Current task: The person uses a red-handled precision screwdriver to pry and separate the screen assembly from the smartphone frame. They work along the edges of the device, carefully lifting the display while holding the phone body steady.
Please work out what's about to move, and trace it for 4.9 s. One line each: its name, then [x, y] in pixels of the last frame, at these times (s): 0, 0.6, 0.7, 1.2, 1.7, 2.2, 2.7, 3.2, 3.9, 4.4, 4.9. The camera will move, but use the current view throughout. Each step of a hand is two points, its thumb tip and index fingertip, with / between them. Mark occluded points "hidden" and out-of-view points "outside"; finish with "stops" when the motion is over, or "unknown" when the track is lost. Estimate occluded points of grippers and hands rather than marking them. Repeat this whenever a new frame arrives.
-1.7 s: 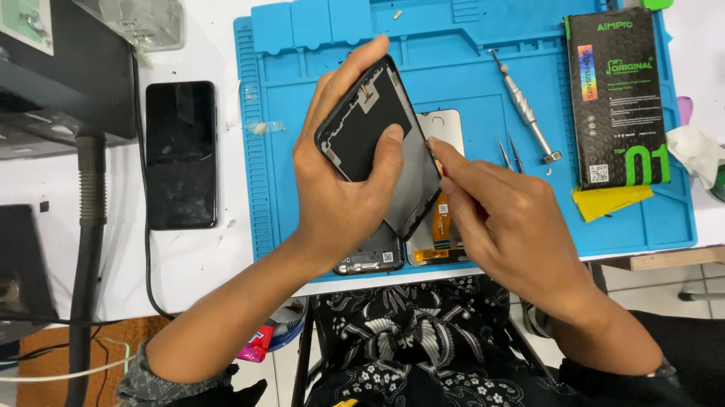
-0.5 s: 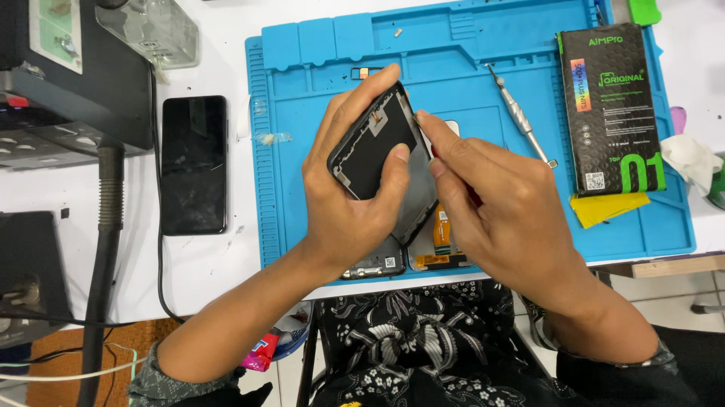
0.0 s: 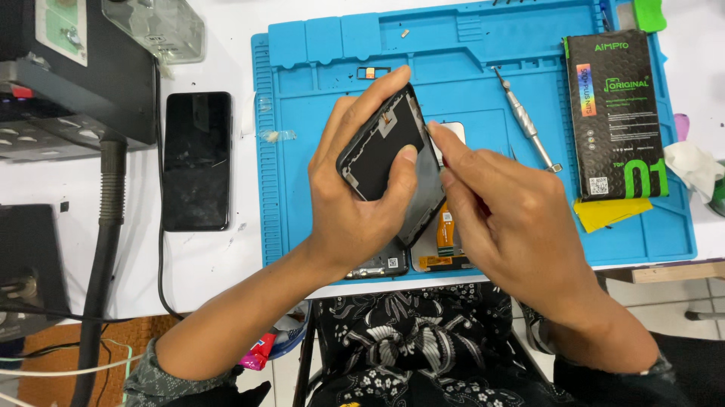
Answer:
black and grey phone frame: [399, 165] [407, 171] [405, 172] [409, 179] [412, 204] [423, 230] [438, 255] [427, 222] [432, 225] [434, 227] [438, 228]
red-handled precision screwdriver: hidden hidden hidden [482, 173] [549, 193] [615, 212] [560, 201] [571, 195] [524, 188] [524, 208] [530, 212]
left hand: [412, 151]/[401, 86] [416, 156]/[409, 91] [414, 157]/[407, 91] [421, 167]/[415, 91] [434, 185]/[437, 91] [452, 208]/[459, 107] [474, 236]/[496, 141] [447, 194]/[461, 165] [457, 202]/[478, 148] [462, 203]/[483, 147] [463, 209]/[491, 148]
right hand: [450, 177]/[433, 131] [452, 159]/[433, 106] [451, 160]/[431, 103] [457, 160]/[441, 110] [539, 135]/[503, 123] [542, 183]/[561, 215] [498, 173]/[492, 187] [539, 191]/[521, 179] [516, 201]/[495, 159] [499, 206]/[484, 158] [505, 208]/[486, 158]

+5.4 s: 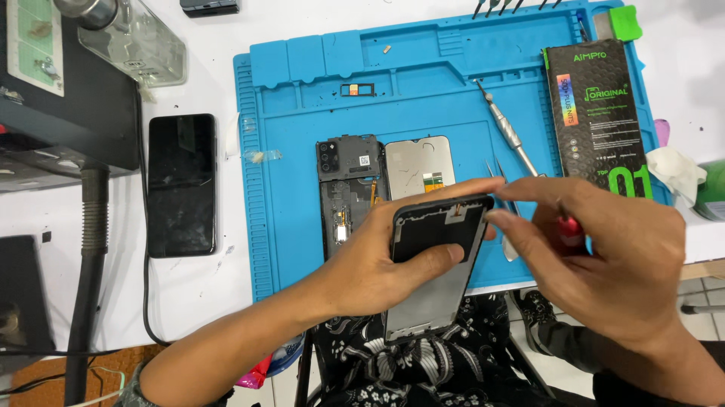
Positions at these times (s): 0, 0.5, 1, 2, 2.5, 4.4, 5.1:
black and grey phone frame: [435, 267] [430, 275] [425, 263] [425, 246] [426, 250] hidden [501, 218]
red-handled precision screwdriver: [570, 231] [537, 262] [557, 239] [564, 226] [553, 232] [485, 213] [569, 248]
left hand: [466, 251]/[497, 184] [458, 264]/[495, 208] [459, 246]/[486, 181] [443, 215]/[451, 198] [459, 227]/[447, 226] unknown
right hand: [495, 218]/[511, 198] [487, 204]/[473, 216] [486, 198]/[489, 203] [485, 206]/[498, 208] [479, 214]/[488, 212] [438, 210]/[432, 203] [524, 229]/[515, 206]

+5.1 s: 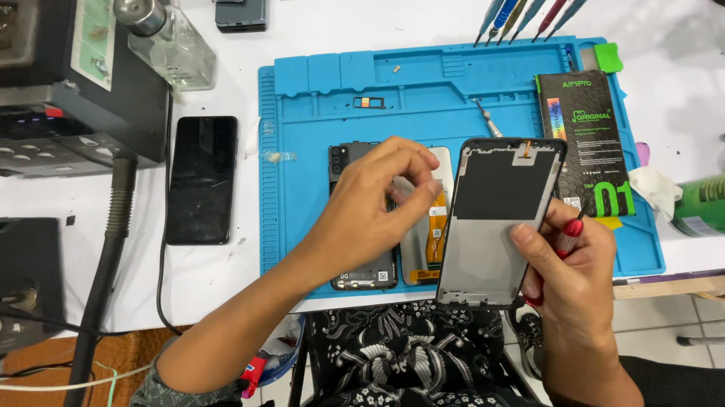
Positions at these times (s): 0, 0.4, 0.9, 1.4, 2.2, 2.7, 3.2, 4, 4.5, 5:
black and grey phone frame: [498, 223] [446, 239] [495, 245] [466, 243] [464, 236] [474, 233] [449, 249] [429, 261] [430, 249] [423, 246]
red-handled precision screwdriver: [560, 251] [509, 258] [556, 272] [573, 237] [557, 236] [568, 232] [542, 239] [559, 214] [570, 212] [553, 208]
left hand: [437, 190]/[428, 194] [432, 184]/[478, 159] [400, 186]/[466, 165] [461, 221]/[470, 209] [453, 204]/[453, 209] [380, 131]/[365, 136] [427, 191]/[474, 149] [450, 217]/[503, 198] [447, 204]/[481, 157] [440, 201]/[468, 156]
right hand: [519, 232]/[511, 213] [470, 249]/[463, 231] [513, 258]/[519, 250] [520, 223]/[520, 198] [504, 214]/[515, 213] [522, 213]/[538, 202] [493, 223]/[499, 211] [523, 191]/[517, 224] [516, 192]/[499, 187] [498, 192]/[488, 183]

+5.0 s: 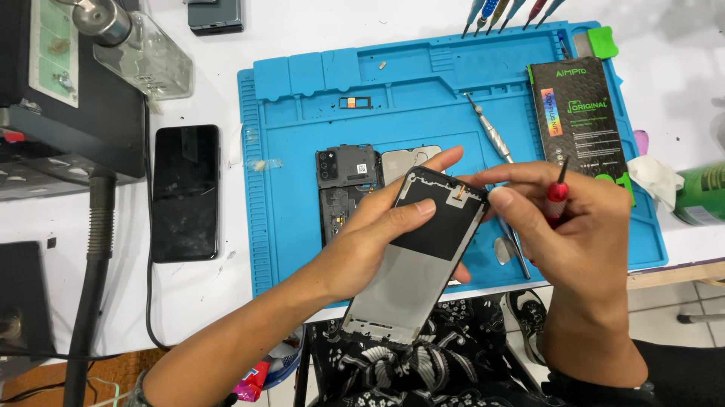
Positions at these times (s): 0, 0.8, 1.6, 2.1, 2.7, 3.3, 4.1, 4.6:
red-handled precision screwdriver: [553, 208] [510, 219] [510, 214] hidden hidden hidden [552, 216] [540, 213]
left hand: [432, 209]/[461, 154] [424, 198]/[463, 165] [436, 222]/[471, 176] [436, 227]/[476, 189] [437, 235]/[481, 195] [438, 234]/[479, 202] [431, 236]/[479, 229] [433, 235]/[480, 232]
right hand: [493, 192]/[483, 182] [493, 221]/[486, 176] [506, 228]/[486, 180] [535, 239]/[489, 188] [540, 245]/[489, 193] [549, 224]/[515, 178] [494, 206]/[493, 233] [489, 195]/[493, 205]

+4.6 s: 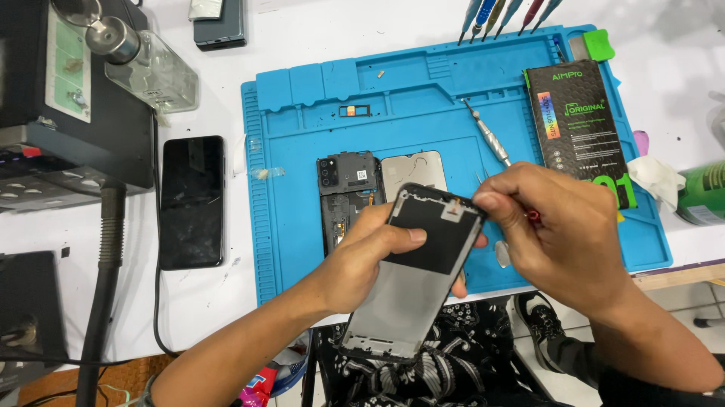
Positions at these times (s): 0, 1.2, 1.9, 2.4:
black and grey phone frame: [416, 269] [393, 224] [381, 218] [383, 218]
red-handled precision screwdriver: [532, 217] hidden hidden [523, 194]
left hand: [427, 241]/[474, 237] [355, 169]/[423, 168] [327, 162]/[400, 139] [332, 162]/[411, 147]
right hand: [482, 200]/[487, 210] [407, 316]/[367, 230] [532, 239]/[495, 218] [516, 201]/[513, 161]

